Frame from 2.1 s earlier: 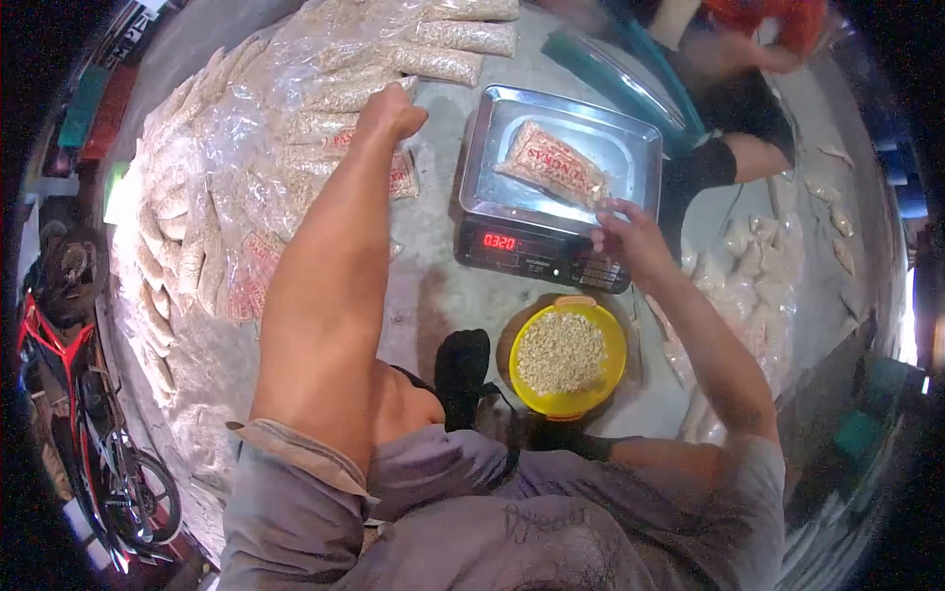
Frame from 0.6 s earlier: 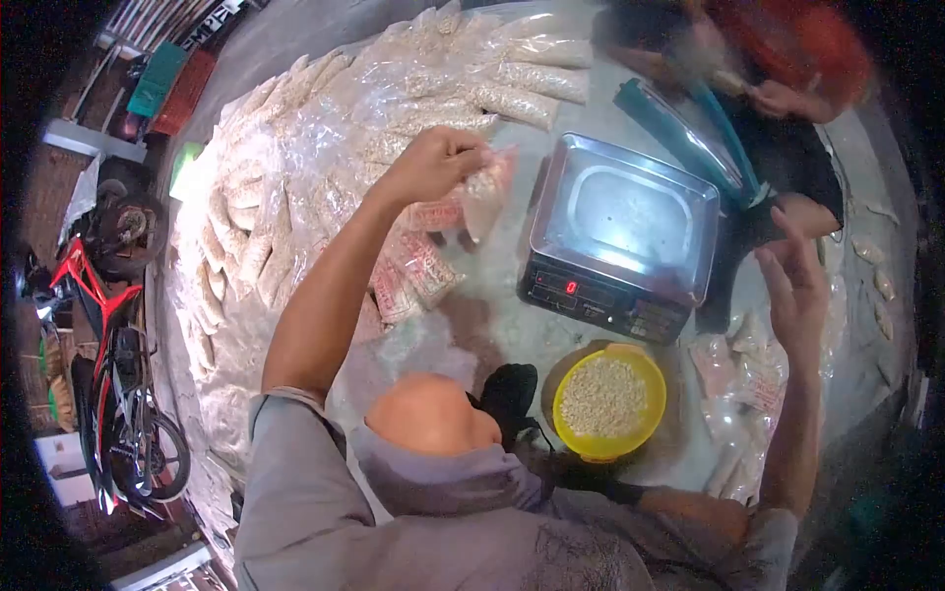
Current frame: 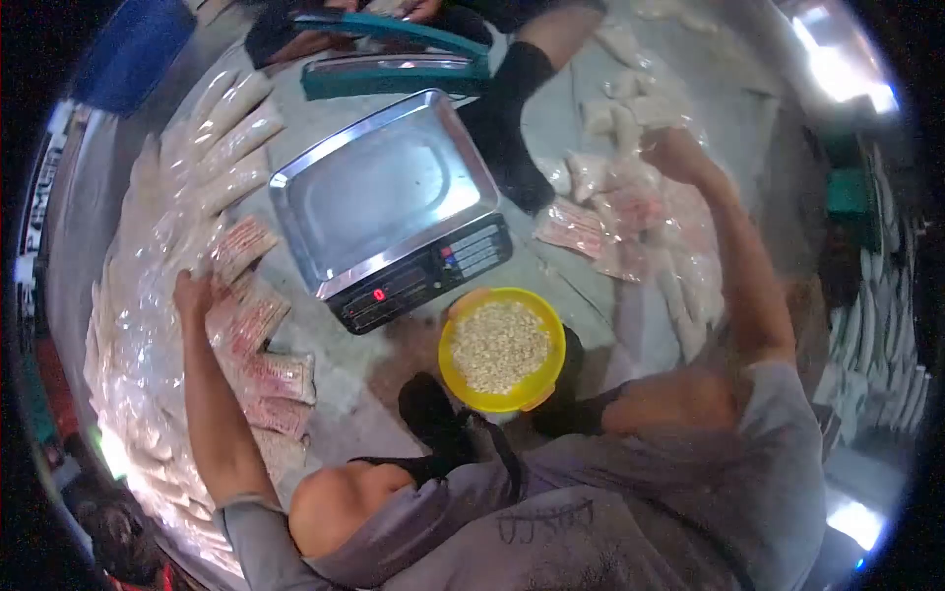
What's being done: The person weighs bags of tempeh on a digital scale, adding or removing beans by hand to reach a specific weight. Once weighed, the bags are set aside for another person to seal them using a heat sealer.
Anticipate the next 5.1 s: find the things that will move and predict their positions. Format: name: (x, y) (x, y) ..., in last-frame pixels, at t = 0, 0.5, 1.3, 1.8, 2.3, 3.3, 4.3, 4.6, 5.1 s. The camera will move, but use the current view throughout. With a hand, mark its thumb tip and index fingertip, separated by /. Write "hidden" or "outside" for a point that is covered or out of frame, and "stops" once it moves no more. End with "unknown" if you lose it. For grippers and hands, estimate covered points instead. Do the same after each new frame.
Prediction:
red-printed bag of tempeh beans: (626, 208) (626, 208) (635, 213) (644, 215) (629, 159) (369, 204) stops
left hand: (207, 265)/(191, 271) (191, 234)/(175, 244) (212, 239)/(194, 241) (221, 237)/(202, 238) (222, 235)/(202, 242) (218, 241)/(202, 245) (226, 243)/(207, 246) stops
right hand: (645, 152)/(645, 140) (662, 192)/(671, 186) (663, 200)/(664, 200) (679, 194)/(686, 197) (656, 122)/(665, 125) (477, 168)/(479, 174) (500, 254)/(497, 255) (497, 354)/(481, 345) (519, 349)/(500, 350)

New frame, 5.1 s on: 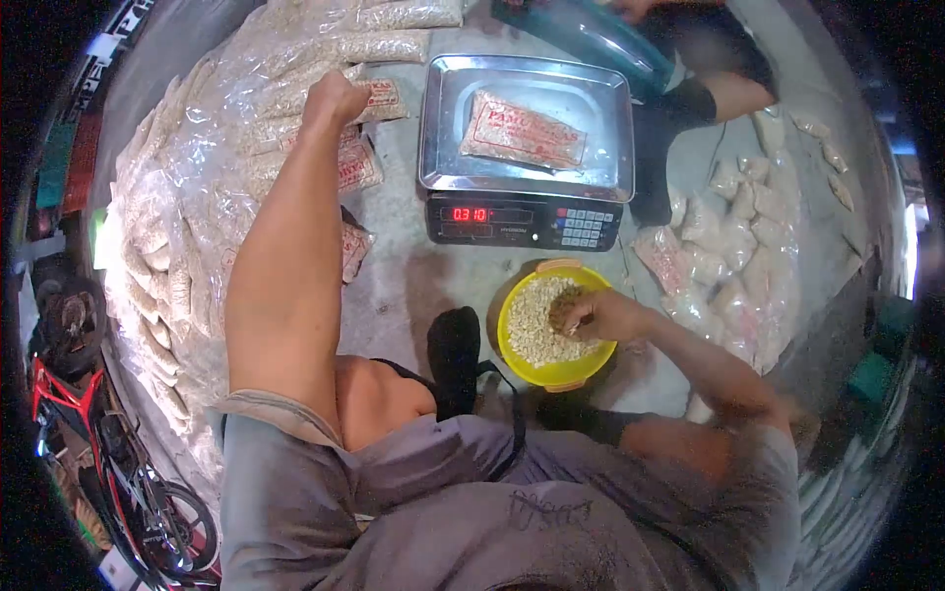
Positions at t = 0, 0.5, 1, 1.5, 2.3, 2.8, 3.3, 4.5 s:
right hand: (584, 332)/(567, 324) (619, 153)/(612, 151) (585, 137)/(577, 135) (620, 199)/(615, 203) (573, 340)/(561, 331) (580, 324)/(570, 322) (603, 142)/(598, 140) (578, 321)/(569, 319)

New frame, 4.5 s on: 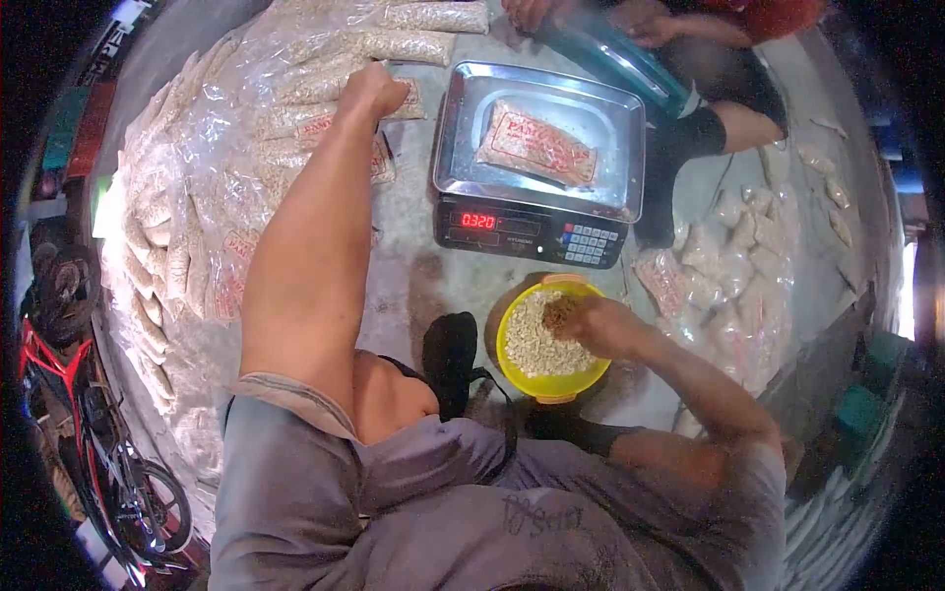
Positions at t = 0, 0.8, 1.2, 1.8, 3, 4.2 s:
red-printed bag of tempeh beans: (537, 145) (537, 145) (537, 145) (544, 133) (573, 146) (269, 333)
left hand: (405, 82)/(380, 80) (461, 37)/(436, 38) (534, 17)/(502, 9) (578, 61)/(530, 66) (581, 105)/(581, 91) (254, 313)/(255, 305)
right hand: (577, 335)/(568, 332) (605, 195)/(611, 165) (595, 192)/(593, 171) (591, 137)/(595, 137) (614, 138)/(612, 121) (758, 243)/(758, 232)

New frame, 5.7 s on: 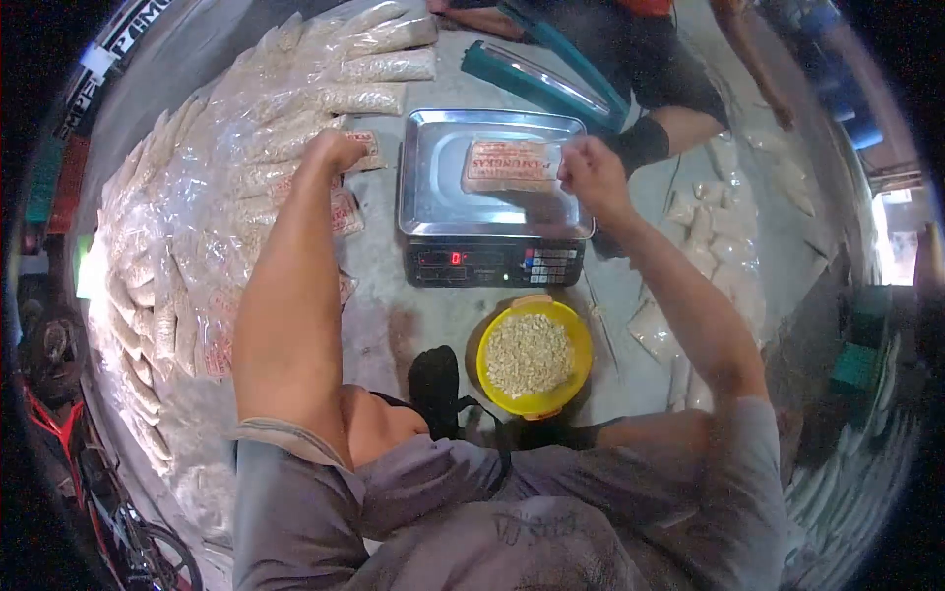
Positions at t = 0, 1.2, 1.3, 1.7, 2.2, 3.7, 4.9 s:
red-printed bag of tempeh beans: (512, 165) (506, 172) (506, 172) (506, 172) (506, 172) (276, 291) hidden
red-printed bag of tempeh beans: hidden hidden hidden hidden hidden (661, 325) (704, 261)
left hand: (362, 148)/(340, 148) (356, 153)/(342, 150) (357, 154)/(342, 150) (360, 149)/(340, 149) (573, 198)/(600, 177) (283, 227)/(278, 217) (471, 430)/(507, 335)
right hand: (572, 145)/(569, 154) (634, 196)/(630, 197) (613, 230)/(609, 231) (543, 370)/(532, 358) (537, 349)/(529, 339) (677, 318)/(682, 311) (750, 253)/(745, 249)

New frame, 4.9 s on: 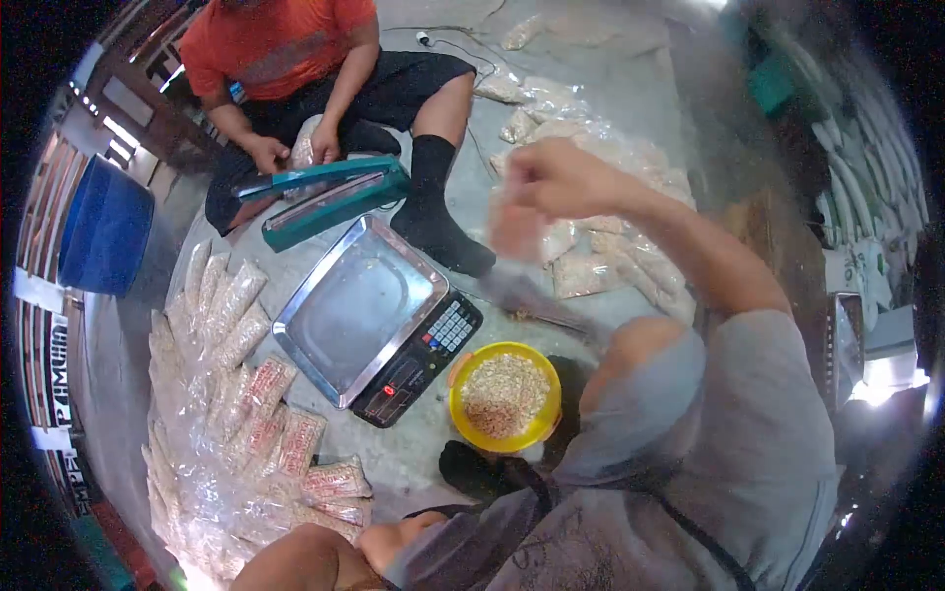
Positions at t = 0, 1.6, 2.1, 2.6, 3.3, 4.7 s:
red-printed bag of tempeh beans: (517, 226) (368, 319) stops

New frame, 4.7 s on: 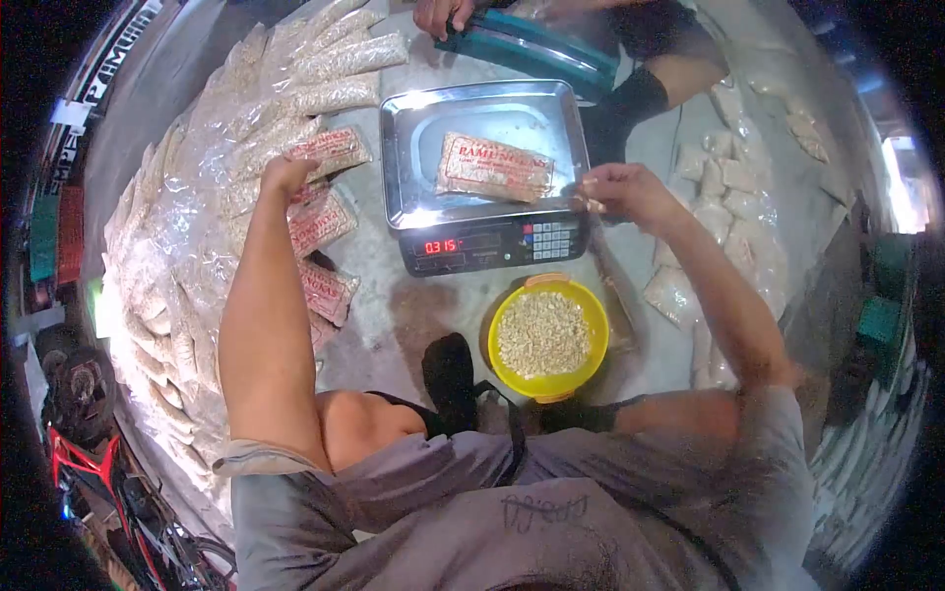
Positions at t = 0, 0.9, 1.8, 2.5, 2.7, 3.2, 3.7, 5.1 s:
right hand: (587, 185)/(582, 186) (565, 174)/(561, 175) (558, 344)/(549, 343) (564, 341)/(558, 337) (558, 327)/(554, 322) (564, 247)/(570, 245) (576, 195)/(581, 192) (568, 194)/(566, 180)

